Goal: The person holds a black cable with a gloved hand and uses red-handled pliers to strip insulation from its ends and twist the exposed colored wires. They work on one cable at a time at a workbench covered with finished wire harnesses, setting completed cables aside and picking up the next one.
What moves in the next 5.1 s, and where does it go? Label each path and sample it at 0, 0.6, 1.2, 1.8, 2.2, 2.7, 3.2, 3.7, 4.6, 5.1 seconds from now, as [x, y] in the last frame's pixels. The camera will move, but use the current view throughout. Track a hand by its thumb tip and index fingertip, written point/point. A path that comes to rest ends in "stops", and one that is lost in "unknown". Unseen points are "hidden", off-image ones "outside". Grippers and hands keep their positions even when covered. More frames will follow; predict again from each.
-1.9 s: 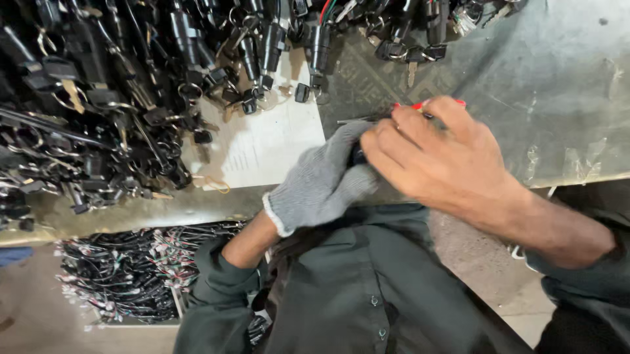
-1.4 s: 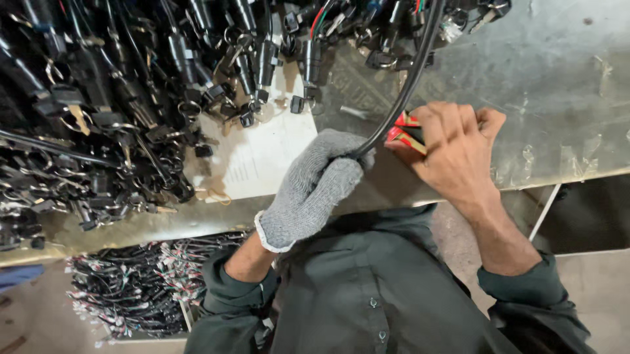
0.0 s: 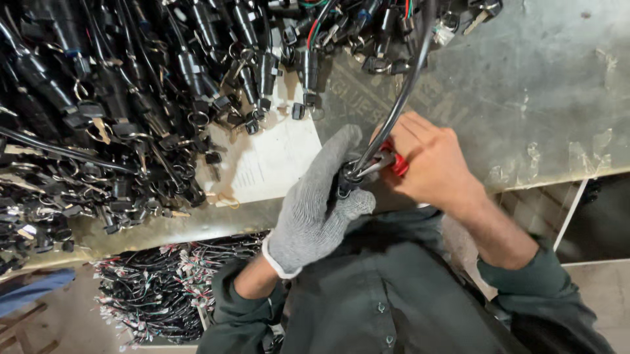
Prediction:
red and yellow needle-nose pliers: [390, 160] [396, 168] [393, 173] [387, 142] [400, 106] stops
black ignition switch with cable: [352, 175] [365, 165] [372, 197] [334, 148] [68, 8] hidden hidden hidden hidden hidden
black ignition switch with cable: hidden hidden hidden hidden hidden [354, 166] [343, 206] [365, 168] [351, 147] [359, 164]
left hand: [367, 201]/[344, 132] [358, 185]/[347, 147] [373, 230]/[378, 160] [328, 178]/[315, 127] [187, 95]/[83, 43] [371, 183]/[370, 155] [343, 187]/[344, 170] [330, 198]/[343, 202] [335, 153]/[328, 134] [344, 184]/[312, 131]
right hand: [380, 164]/[382, 146] [392, 172]/[404, 160] [356, 166]/[384, 159] [376, 152]/[399, 124] unknown

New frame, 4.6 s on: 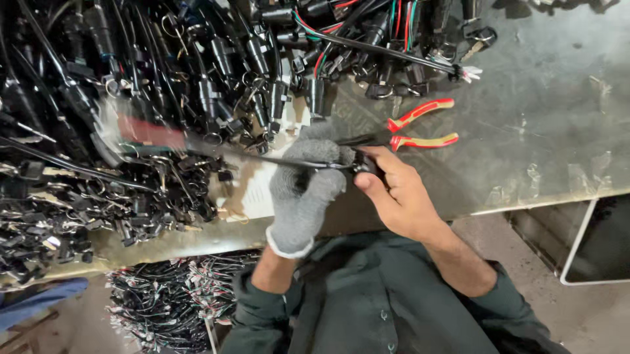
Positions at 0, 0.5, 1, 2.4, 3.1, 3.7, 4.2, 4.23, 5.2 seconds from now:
red and yellow needle-nose pliers: [397, 135] [397, 135] [397, 135] [397, 135] [396, 179] [395, 184] [402, 188] stops
black ignition switch with cable: [356, 165] [364, 183] [366, 186] [335, 157] [364, 205] [360, 196] [372, 188] [373, 187] [374, 204]
left hand: [341, 173]/[334, 154] [349, 202]/[319, 151] [359, 199]/[344, 158] [338, 175]/[342, 148] [385, 225]/[355, 156] [384, 211]/[357, 154] [355, 208]/[355, 163] [355, 207]/[354, 164] [384, 231]/[379, 162]
right hand: [362, 182]/[358, 156] [375, 188]/[366, 165] [373, 193]/[360, 165] [354, 195]/[380, 140] [390, 180]/[390, 163] [387, 184]/[384, 164] [397, 193]/[402, 177] [398, 194]/[403, 178] [388, 192]/[392, 171]

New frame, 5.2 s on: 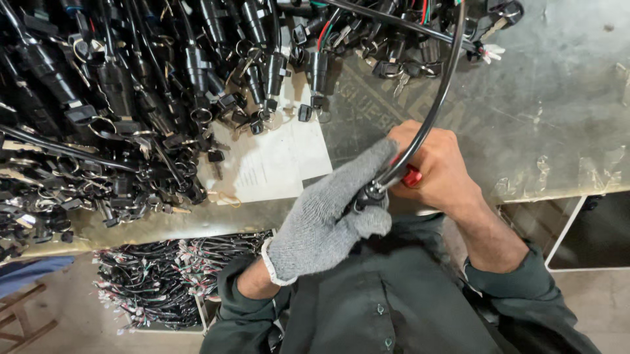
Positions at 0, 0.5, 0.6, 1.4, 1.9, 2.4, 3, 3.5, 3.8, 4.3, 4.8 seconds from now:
red and yellow needle-nose pliers: [407, 174] [417, 179] [414, 178] [407, 121] stops
black ignition switch with cable: hidden hidden hidden hidden [390, 200] [331, 210] [443, 275] [328, 129] [369, 158] [377, 162] [377, 147]
left hand: [384, 220]/[382, 147] [383, 229]/[397, 158] [380, 227]/[395, 158] [250, 112]/[179, 44] [397, 222]/[389, 194] [308, 207]/[324, 178] [436, 266]/[446, 242] [318, 144]/[344, 117] [346, 166]/[338, 142] [367, 180]/[355, 132] [360, 185]/[343, 132]
right hand: [387, 178]/[393, 156] [374, 171]/[391, 153] [364, 167]/[391, 156] [358, 35]/[362, 17] [454, 130]/[438, 100] [332, 230]/[336, 205] [610, 248]/[508, 288] [418, 124]/[403, 78] [380, 187]/[380, 151] [390, 171]/[379, 144] [373, 159]/[361, 146]

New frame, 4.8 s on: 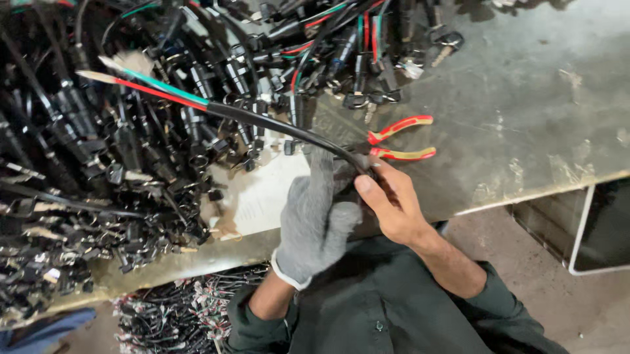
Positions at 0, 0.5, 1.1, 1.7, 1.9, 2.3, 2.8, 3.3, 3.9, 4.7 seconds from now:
red and yellow needle-nose pliers: [376, 146] [376, 146] [376, 146] [376, 146] [376, 146] [376, 146] [383, 145] [464, 164] [400, 187] [396, 199]
black ignition switch with cable: [364, 169] [363, 191] [364, 180] [367, 185] [374, 179] [379, 186] [350, 185] [364, 210] [356, 216] [365, 207]
left hand: [352, 207]/[328, 160] [358, 219]/[359, 182] [361, 205]/[364, 181] [370, 216]/[365, 161] [372, 199]/[364, 161] [369, 203]/[367, 170] [354, 200]/[360, 179] [383, 241]/[370, 187] [367, 248]/[372, 174] [379, 221]/[346, 177]
right hand: [364, 181]/[353, 170] [358, 206]/[336, 192] [379, 191]/[373, 173] [400, 173]/[378, 147] [393, 185]/[385, 166] [396, 177]/[385, 174] [377, 162]/[403, 114] [409, 187]/[407, 171] [391, 178]/[390, 164] [374, 196]/[392, 182]

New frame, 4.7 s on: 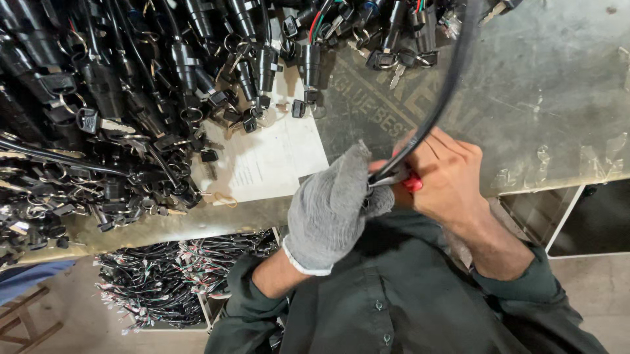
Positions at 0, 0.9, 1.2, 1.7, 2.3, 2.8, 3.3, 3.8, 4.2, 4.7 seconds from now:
red and yellow needle-nose pliers: [405, 176] [403, 175] [410, 181] [404, 124] [407, 100] stops
black ignition switch with cable: [372, 182] [382, 204] [378, 200] [294, 125] hidden hidden hidden hidden hidden hidden
black ignition switch with cable: [312, 63] [312, 63] [312, 63] [312, 63] [312, 63] [324, 74] [392, 187] [362, 214] [317, 195] [454, 243]
left hand: [384, 198]/[357, 148] [388, 254]/[398, 159] [390, 244]/[390, 153] [330, 183]/[300, 131] [330, 139]/[311, 88] [329, 120]/[290, 64] [403, 203]/[417, 188] [357, 180]/[376, 174] [277, 207]/[312, 178] [441, 259]/[453, 226]
right hand: [379, 170]/[402, 157] [353, 171]/[382, 159] [364, 173]/[388, 158] [385, 140]/[412, 106] outside outside [484, 80]/[484, 46] [342, 261]/[335, 239] [332, 204]/[348, 193] outside/[585, 266]

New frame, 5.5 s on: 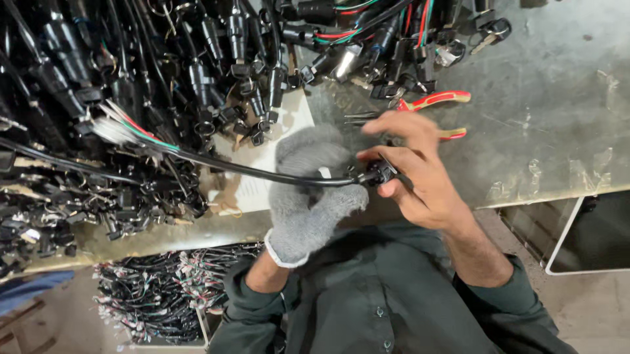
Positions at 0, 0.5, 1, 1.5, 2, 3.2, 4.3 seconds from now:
red and yellow needle-nose pliers: [406, 110] [406, 110] [406, 110] [406, 110] [406, 110] [397, 167] [397, 178]
black ignition switch with cable: [374, 175] [377, 179] [384, 160] [374, 165] [362, 176] [363, 191] [371, 172]
left hand: [359, 197]/[342, 172] [362, 193]/[344, 134] [371, 193]/[359, 150] [365, 193]/[363, 172] [372, 187]/[371, 184] [378, 212]/[370, 149] [348, 198]/[352, 158]
right hand: [381, 191]/[375, 162] [373, 191]/[370, 159] [382, 176]/[373, 172] [361, 178]/[357, 169] [371, 200]/[357, 160] [388, 171]/[390, 150] [395, 179]/[405, 167]

